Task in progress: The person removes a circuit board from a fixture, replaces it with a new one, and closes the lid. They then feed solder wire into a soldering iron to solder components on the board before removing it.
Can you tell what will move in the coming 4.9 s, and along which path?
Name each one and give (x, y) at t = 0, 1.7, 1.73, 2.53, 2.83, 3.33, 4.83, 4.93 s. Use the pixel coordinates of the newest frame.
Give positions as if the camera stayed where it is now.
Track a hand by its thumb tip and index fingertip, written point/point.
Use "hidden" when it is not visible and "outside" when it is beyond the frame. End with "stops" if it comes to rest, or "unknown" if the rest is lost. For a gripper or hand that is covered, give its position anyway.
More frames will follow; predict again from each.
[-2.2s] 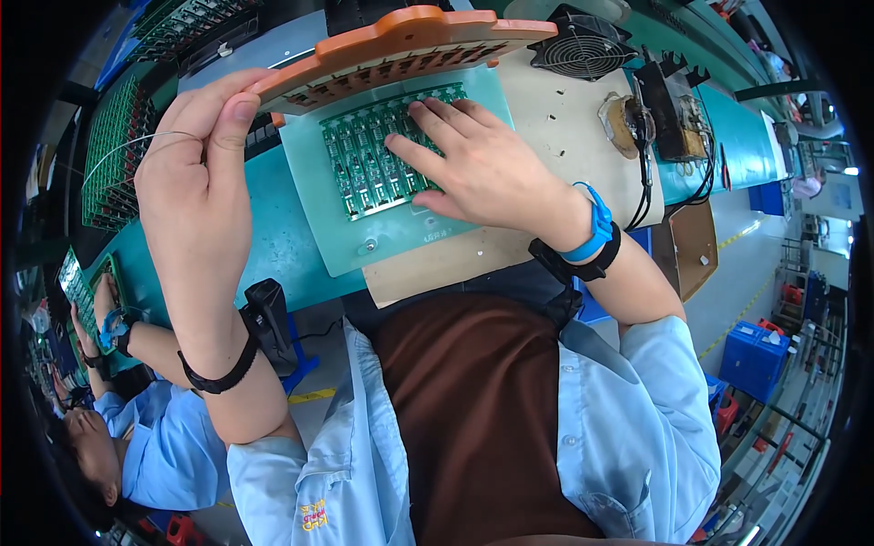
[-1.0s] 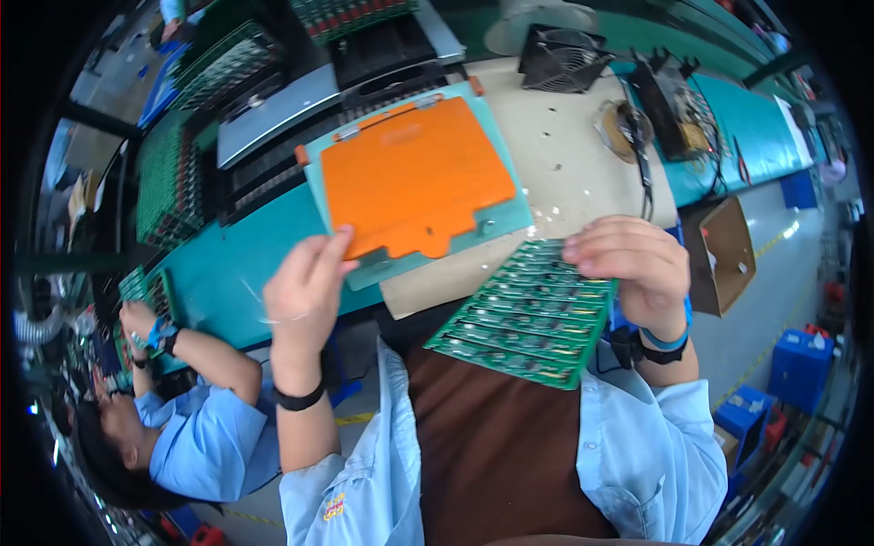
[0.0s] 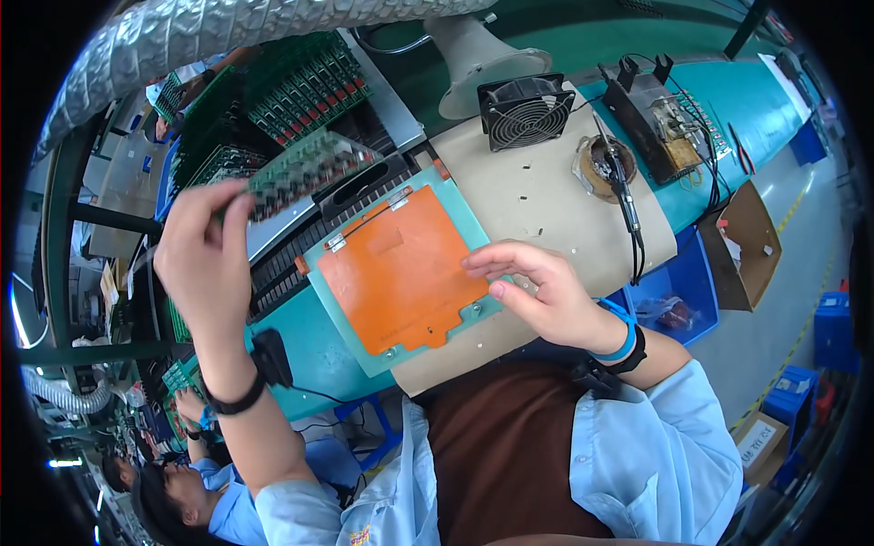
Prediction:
green circuit board panel: hidden hidden hidden hidden hidden (139, 303) (419, 279) (452, 250)
thin solder wire: hidden (157, 351) (159, 352) (144, 335) (144, 334) (132, 381) (279, 342) (271, 438)
left hand: (246, 201)/(240, 190) (185, 307)/(180, 300) (182, 313)/(177, 306) (170, 326)/(167, 323) (174, 326)/(173, 324) (140, 334)/(139, 332) (328, 356)/(324, 350) (305, 366)/(296, 357)
right hand: (496, 285)/(473, 259) (526, 281)/(511, 257) (524, 282)/(510, 258) unknown

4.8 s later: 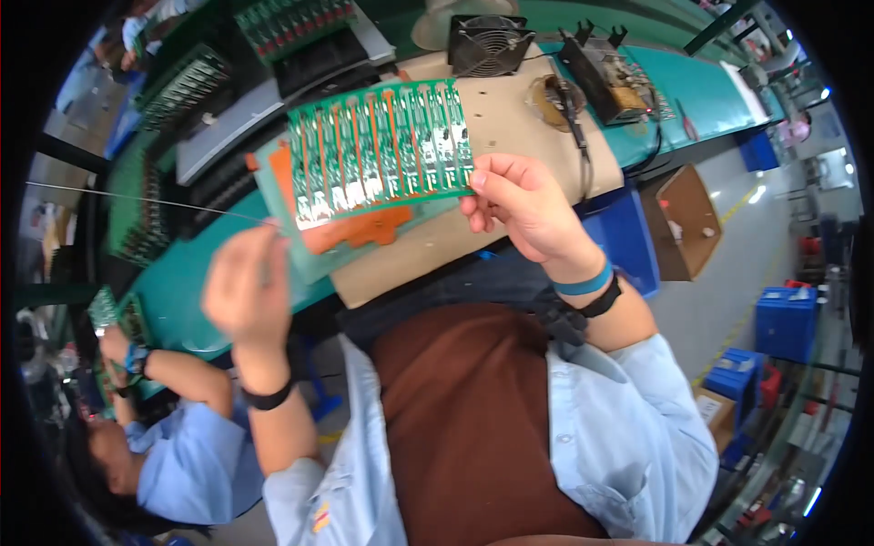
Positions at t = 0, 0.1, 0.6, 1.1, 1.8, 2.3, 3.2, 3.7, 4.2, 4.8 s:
green circuit board panel: (380, 150) (413, 133) (448, 132) (527, 99) (393, 162) (350, 165) stops
green fixture with orange hinged lid: (352, 191) (352, 191) (352, 191) (358, 172) (349, 171) (340, 162) (339, 160) (334, 156) (343, 164) (349, 168)
thin solder wire: (218, 213) (190, 346) (338, 367) (356, 345) (140, 170) (147, 166) (156, 166) (162, 157) (146, 177) (140, 190)
left hand: (268, 238)/(265, 223) (239, 257)/(231, 242) (383, 258)/(375, 240) (376, 254)/(382, 241) (215, 103)/(221, 78) (225, 98)/(229, 67) (225, 98)/(230, 69) (223, 97)/(228, 69) (221, 103)/(224, 78) (212, 114)/(213, 87)
right hand: (475, 174)/(465, 191) (504, 169)/(495, 182) (543, 167)/(533, 173) (608, 167)/(594, 165) (487, 176)/(483, 188) (432, 172)/(431, 186) (439, 181)/(448, 190) (439, 180)/(451, 189) (432, 176)/(446, 181) (431, 175)/(442, 173)

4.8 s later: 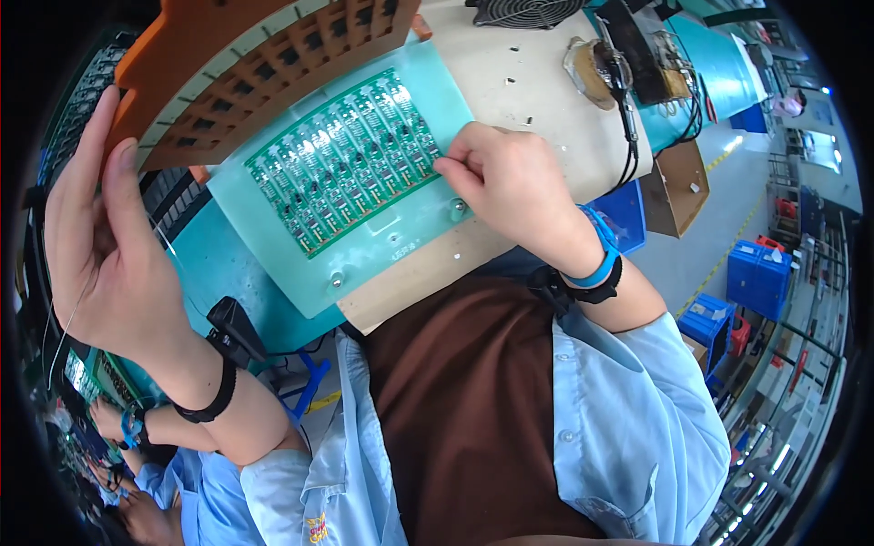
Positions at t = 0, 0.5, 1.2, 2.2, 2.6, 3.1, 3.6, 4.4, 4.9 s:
green fixture with orange hinged lid: (339, 158) (338, 160) (325, 167) (308, 185) (300, 181) (275, 214) (266, 203) (296, 225) (345, 163)
thin solder wire: (66, 330) (70, 322) (75, 328) (83, 346) (82, 342) (151, 264) (158, 263) (153, 280) (206, 282)
left hand: (120, 146)/(111, 104) (123, 150)/(116, 104) (127, 153)/(122, 104) (145, 143)/(142, 78) (139, 142)/(135, 80) (179, 157)/(157, 113) (179, 150)/(159, 98) (225, 211)/(220, 177) (321, 240)/(333, 224)
right hand: (449, 159)/(463, 157) (430, 120)/(430, 117) (392, 138)/(393, 135) (338, 174)/(339, 169) (318, 183)/(318, 178) (318, 197)/(314, 191) (317, 198)/(317, 200) (399, 178)/(390, 166) (491, 108)/(472, 107)

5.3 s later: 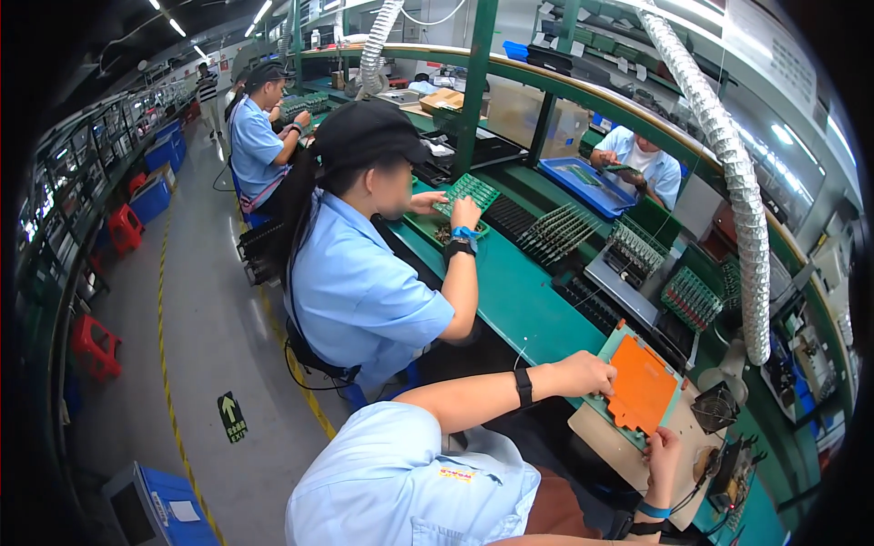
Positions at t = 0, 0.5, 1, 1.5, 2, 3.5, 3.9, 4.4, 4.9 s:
thin solder wire: (588, 352) (574, 372) (574, 375) (573, 377) (571, 376) (620, 287) (626, 288) (617, 287) (617, 289)
left hand: (607, 397)/(603, 390) (596, 400)/(602, 399) (588, 400)/(600, 402) (587, 402)/(600, 403) (590, 399)/(603, 399) (639, 316)/(645, 312) stops
right hand: (655, 435)/(652, 431) (638, 450)/(648, 443) (626, 469)/(639, 457) (626, 469)/(639, 457) (632, 463)/(643, 450) (655, 427)/(656, 421) (640, 395)/(640, 394) stops

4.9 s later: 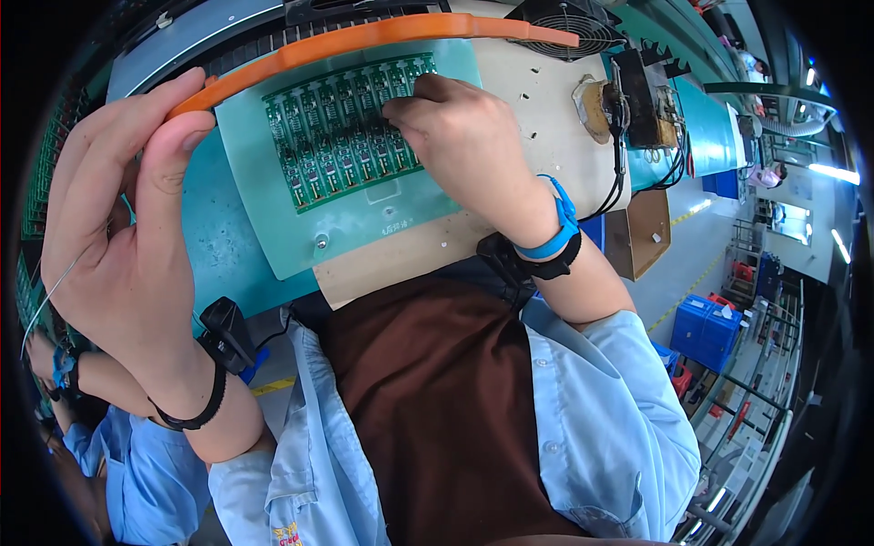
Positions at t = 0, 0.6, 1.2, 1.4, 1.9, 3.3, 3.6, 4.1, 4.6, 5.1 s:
green fixture with orange hinged lid: (361, 128) (352, 130) (344, 137) (345, 136) (352, 138) (372, 130) (373, 132) (372, 132) (363, 134) (361, 129)
thin solder wire: (56, 288) (57, 285) (64, 282) (68, 280) (68, 287) (70, 316) (69, 320) (89, 346) (208, 292) (215, 269)
left hand: (173, 124)/(177, 86) (187, 124)/(190, 82) (200, 124)/(198, 81) (202, 124)/(199, 88) (200, 134)/(200, 93) (192, 157)/(188, 117) (196, 159)/(192, 118) (208, 193)/(196, 145) (292, 249)/(291, 201) (291, 237)/(298, 196)
right hand: (401, 120)/(394, 114) (349, 137)/(352, 132) (323, 144)/(328, 137) (314, 149)/(316, 140) (301, 154)/(304, 148) (412, 116)/(411, 105) (418, 115)/(414, 98) (505, 97)/(488, 88) (463, 172)/(468, 139) (455, 194)/(456, 159)

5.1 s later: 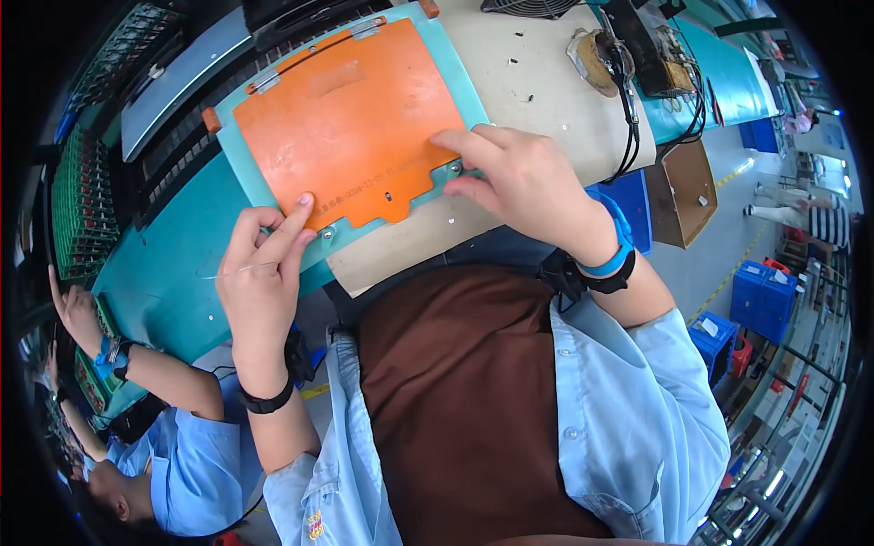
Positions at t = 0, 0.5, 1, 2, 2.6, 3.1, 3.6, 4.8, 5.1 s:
green circuit board panel: hidden hidden hidden hidden hidden (408, 205) (397, 209) (403, 135) (377, 145)
green fixture with orange hinged lid: (352, 128) (352, 128) (352, 128) (349, 130) (343, 113) (422, 238) (405, 233) (394, 139) (375, 146)
thin solder wire: (239, 274) (260, 237) (255, 262) (226, 219) (164, 344) (315, 414) (377, 397) (289, 220) (326, 244)
left hand: (308, 238)/(306, 199) (319, 237)/(317, 203) (305, 253)/(302, 222) (288, 217)/(251, 188) (226, 249)/(194, 199) (382, 334)/(452, 324) (414, 346)/(473, 318) (352, 238)/(313, 188) (378, 239)/(339, 179)
right hand: (459, 172)/(448, 137) (451, 160)/(435, 124) (339, 224)/(290, 198) (482, 122)/(478, 82) (491, 129)/(488, 69) (712, 136)/(589, 37) (578, 194)/(551, 90) (512, 124)/(489, 84) (498, 133)/(466, 90)

